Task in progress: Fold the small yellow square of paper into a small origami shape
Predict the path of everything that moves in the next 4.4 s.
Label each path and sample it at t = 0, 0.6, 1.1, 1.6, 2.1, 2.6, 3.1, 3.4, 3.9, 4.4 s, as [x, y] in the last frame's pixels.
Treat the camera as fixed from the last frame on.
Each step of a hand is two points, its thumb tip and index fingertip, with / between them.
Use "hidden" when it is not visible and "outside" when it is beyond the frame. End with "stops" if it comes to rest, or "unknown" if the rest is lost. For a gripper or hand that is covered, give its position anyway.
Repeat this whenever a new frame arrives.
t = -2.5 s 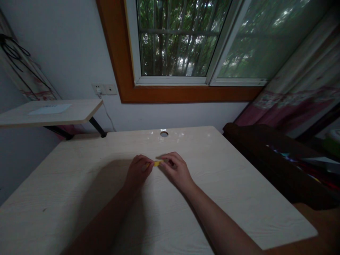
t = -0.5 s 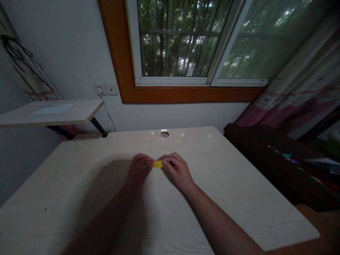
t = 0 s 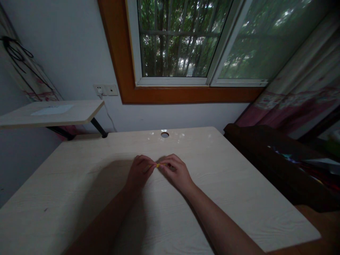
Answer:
right hand: [162, 166]/[160, 164] [165, 162]/[163, 163] [164, 164]/[162, 164] [162, 166]/[159, 166] [166, 161]/[164, 161] [163, 164]/[163, 160] [163, 164]/[162, 161] [163, 165]/[160, 164] [165, 163]/[166, 157] [164, 164]/[162, 161]

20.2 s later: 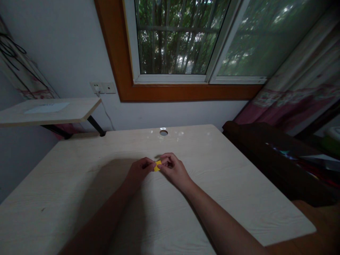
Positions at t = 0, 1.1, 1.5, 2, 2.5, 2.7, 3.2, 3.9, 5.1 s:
right hand: [160, 165]/[161, 158] [160, 164]/[158, 168] [158, 167]/[157, 171] [158, 168]/[157, 171] [161, 164]/[158, 167] [159, 165]/[157, 167] [162, 161]/[160, 164] [160, 164]/[159, 159] [162, 164]/[160, 161]

